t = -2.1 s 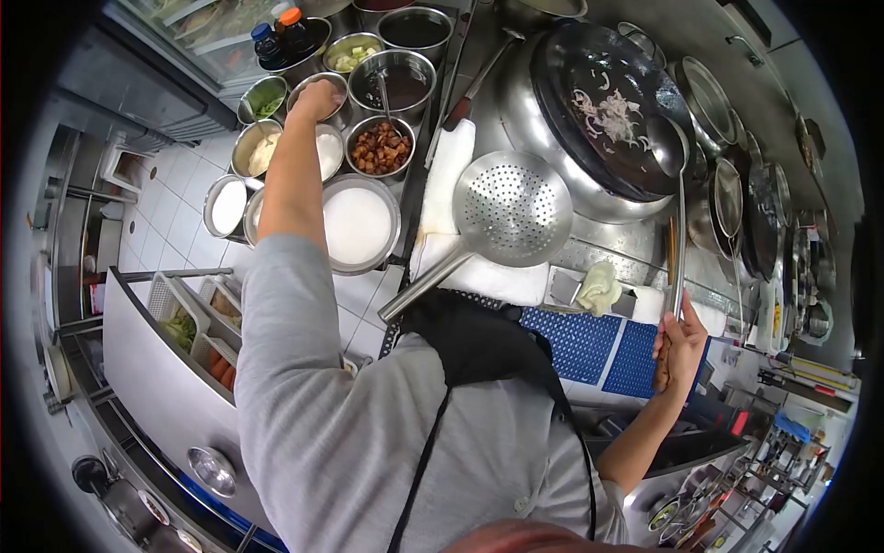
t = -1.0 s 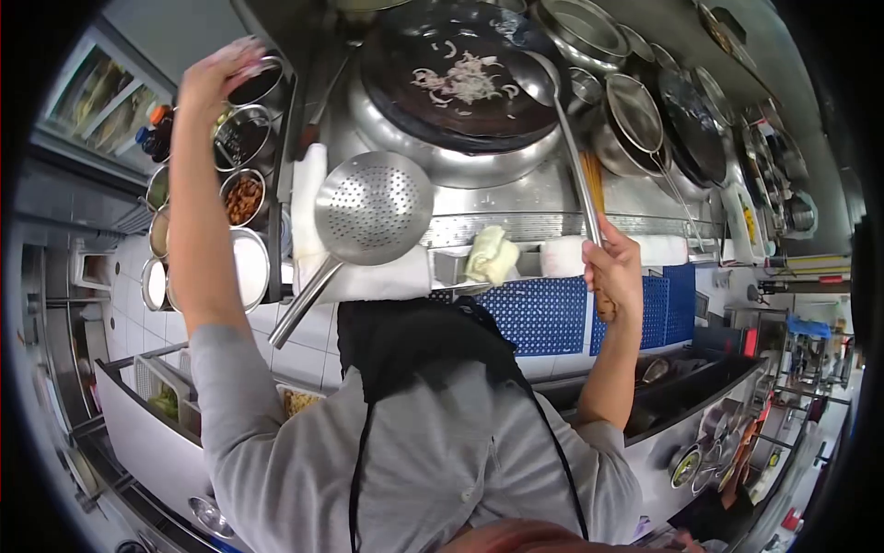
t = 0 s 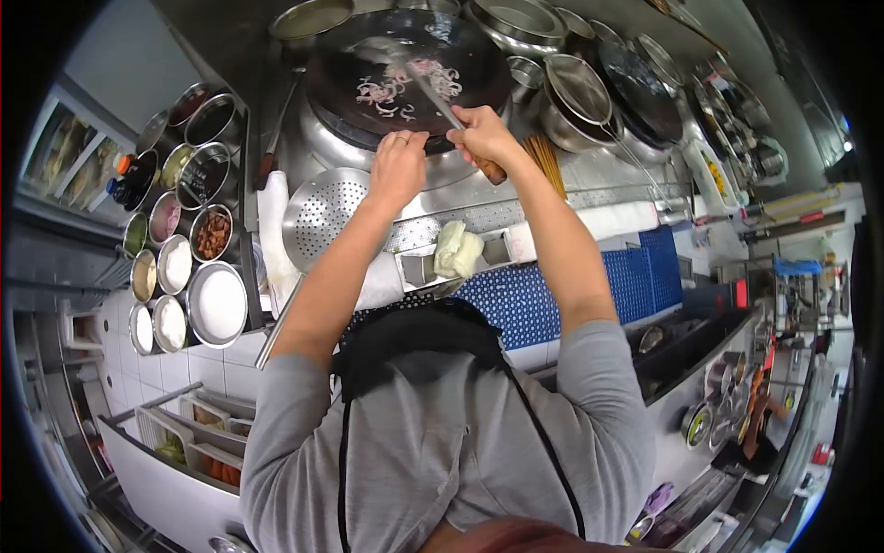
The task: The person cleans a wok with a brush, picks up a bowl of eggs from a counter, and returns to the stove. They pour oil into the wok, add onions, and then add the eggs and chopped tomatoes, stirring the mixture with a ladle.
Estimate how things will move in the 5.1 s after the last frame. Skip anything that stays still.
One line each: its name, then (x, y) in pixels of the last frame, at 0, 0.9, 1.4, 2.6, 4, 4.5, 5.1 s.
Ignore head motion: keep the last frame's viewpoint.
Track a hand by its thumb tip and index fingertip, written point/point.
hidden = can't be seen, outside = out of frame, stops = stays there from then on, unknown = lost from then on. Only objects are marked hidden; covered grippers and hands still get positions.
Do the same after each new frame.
steel ladle with wooden handle: (442, 108) (496, 129) (452, 141) (515, 145) (521, 140) (490, 96) (477, 138)
left hand: (421, 153)/(424, 134) (437, 135)/(422, 136) (431, 163)/(424, 129) (395, 325)/(407, 314) (507, 262)/(499, 253) (464, 307)/(457, 302) (442, 294)/(425, 286)
right hand: (450, 135)/(451, 112) (489, 174)/(485, 174) (478, 184)/(478, 160) (573, 206)/(559, 167) (593, 203)/(577, 166) (508, 135)/(502, 121) (551, 185)/(532, 151)

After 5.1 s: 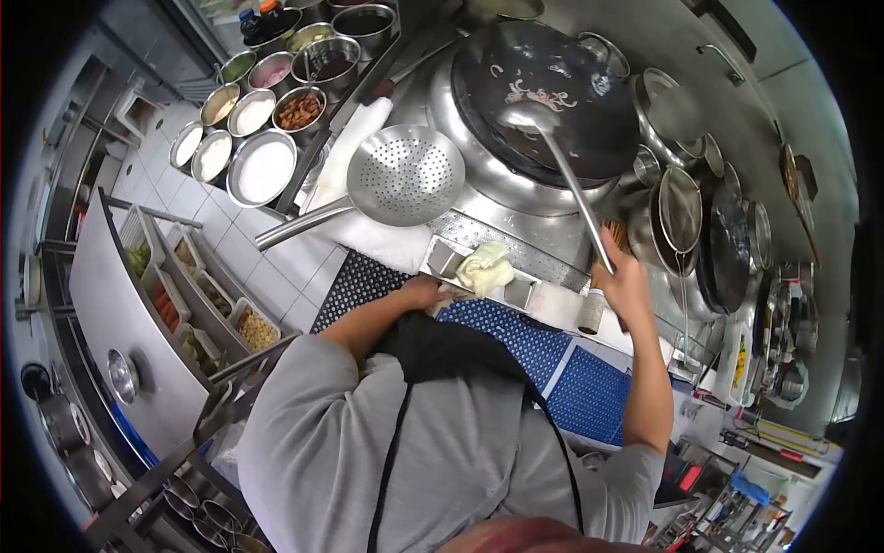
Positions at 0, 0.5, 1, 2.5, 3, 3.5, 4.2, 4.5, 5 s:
steel ladle with wooden handle: (570, 187) (592, 162) (590, 165) (575, 282) stops
left hand: (449, 297)/(440, 281) (404, 286)/(406, 275) (375, 287)/(374, 288) (533, 188)/(537, 159) (513, 394)/(527, 389) (432, 340)/(436, 335) (442, 411)/(445, 417) (456, 350)/(458, 351) (445, 409)/(444, 408)
right hand: (603, 269)/(608, 230) (586, 212)/(601, 191) (582, 209)/(597, 193) (530, 324)/(557, 320) (447, 414)/(458, 411) (384, 479)/(389, 479) (321, 509)/(317, 502) outside (237, 544)/(234, 544)

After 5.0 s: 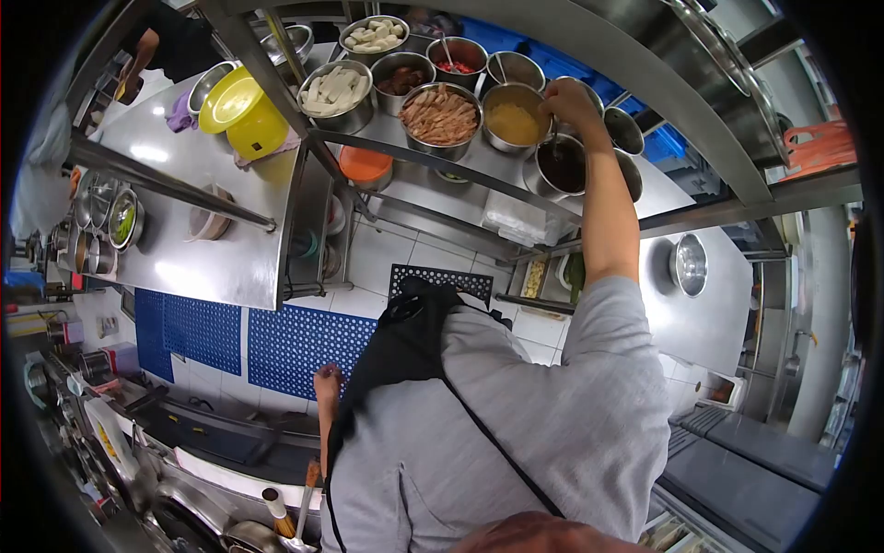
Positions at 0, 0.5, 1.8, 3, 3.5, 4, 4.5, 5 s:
steel bowl of minced yellow food: (515, 118) (527, 89) outside outside outside (311, 548) (346, 551) outside
left hand: (336, 368)/(337, 366) (337, 332)/(337, 327) outside outside outside outside outside outside
right hand: (542, 109)/(546, 105) (563, 83)/(569, 81) (351, 552)/(356, 544) outside outside (317, 549)/(296, 542) outside/(327, 551) (315, 503)/(301, 506)

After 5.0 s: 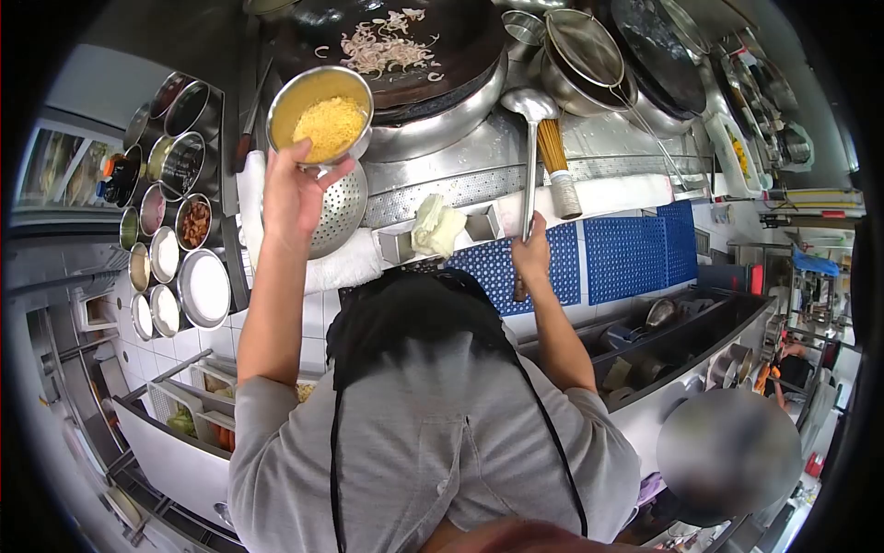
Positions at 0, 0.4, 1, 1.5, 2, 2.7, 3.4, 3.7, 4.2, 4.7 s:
steel ladle with wooden handle: (530, 180) (548, 135) (440, 120) (445, 129) (444, 136) (443, 135) (445, 141) (448, 141) (432, 85) (437, 91)
steel bowl of minced yellow food: (320, 116) (291, 54) (342, 32) (347, 28) (354, 31) (354, 29) (350, 34) (349, 33) (284, 53) (281, 102)
left hand: (305, 143)/(308, 125) (286, 78)/(261, 55) (342, 50)/(314, 9) (347, 52)/(322, 3) (362, 57)/(348, 3) (360, 60)/(360, 4) (348, 59)/(341, 5) (352, 59)/(335, 6) (281, 66)/(270, 61) (251, 125)/(253, 112)
right hand: (515, 234)/(533, 215) (535, 220)/(534, 197) (455, 148)/(458, 155) (462, 155)/(471, 174) (465, 159)/(477, 184) (461, 165)/(444, 165) (465, 174)/(447, 171) (469, 177)/(460, 179) (432, 120)/(433, 117) (450, 139)/(455, 113)

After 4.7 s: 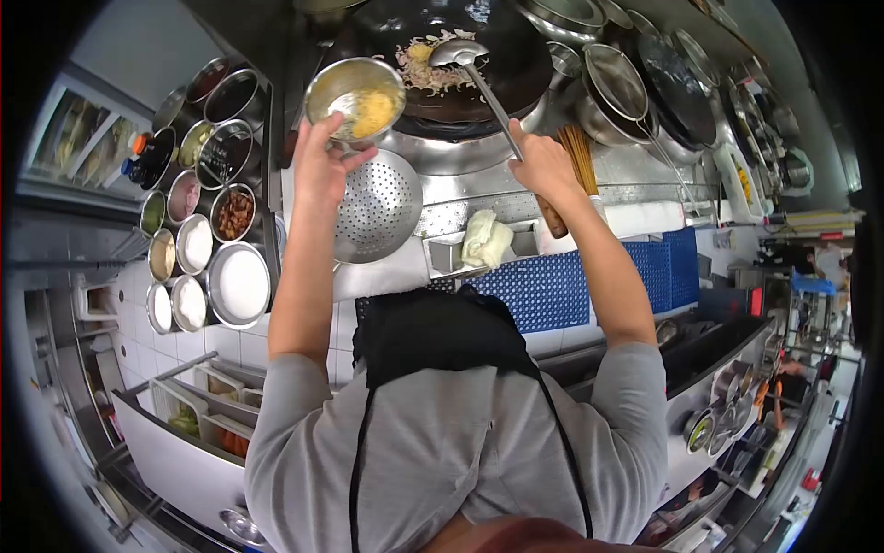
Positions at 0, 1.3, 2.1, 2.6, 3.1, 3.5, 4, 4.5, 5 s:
steel ladle with wooden handle: (497, 113) (506, 130) (506, 130) (506, 130) (506, 130) (506, 130) (502, 81) (539, 108) (512, 106)
steel bowl of minced yellow food: (354, 101) outside outside outside outside hidden hidden hidden hidden
left hand: (336, 116)/(331, 104) (518, 495)/(517, 486) (535, 434)/(535, 424) (530, 432)/(529, 423) (538, 435)/(540, 434) (512, 234)/(534, 212) (472, 136)/(467, 124) stops
right hand: (514, 159)/(518, 136) outside outside outside (567, 470)/(566, 461) (569, 264)/(580, 245) (509, 119)/(516, 111) (600, 159)/(581, 129) (551, 145)/(537, 123)

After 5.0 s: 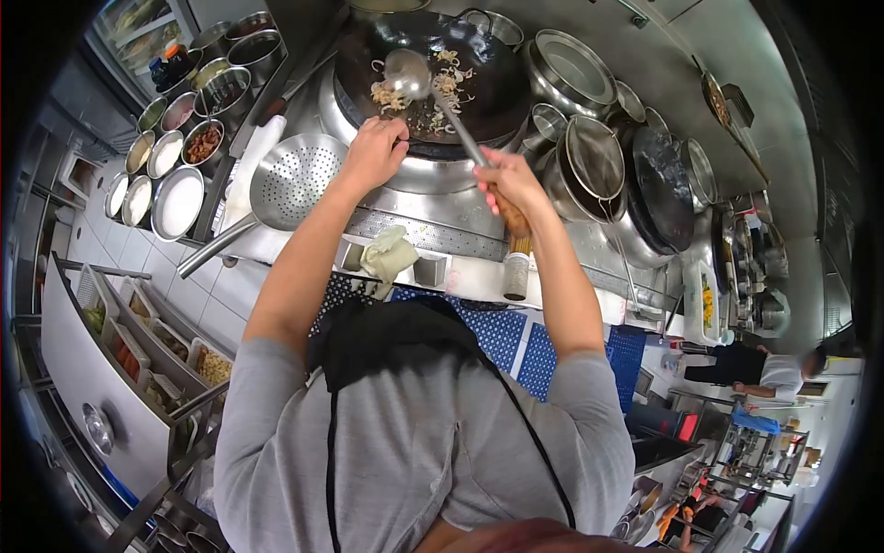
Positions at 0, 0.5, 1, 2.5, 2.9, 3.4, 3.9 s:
steel ladle with wooden handle: (460, 134) (462, 141) (486, 117) (441, 138) (469, 154) (449, 178) (429, 169)
left hand: (404, 143)/(403, 137) (405, 147)/(399, 141) (395, 151)/(395, 139) (399, 154)/(404, 138) (399, 151)/(404, 136) (409, 154)/(410, 137) (444, 126)/(444, 115)
right hand: (476, 176)/(477, 156) (504, 199)/(498, 162) (475, 158)/(497, 132) (465, 181)/(462, 164) (479, 218)/(491, 186) (435, 230)/(458, 190) (508, 396)/(512, 383)

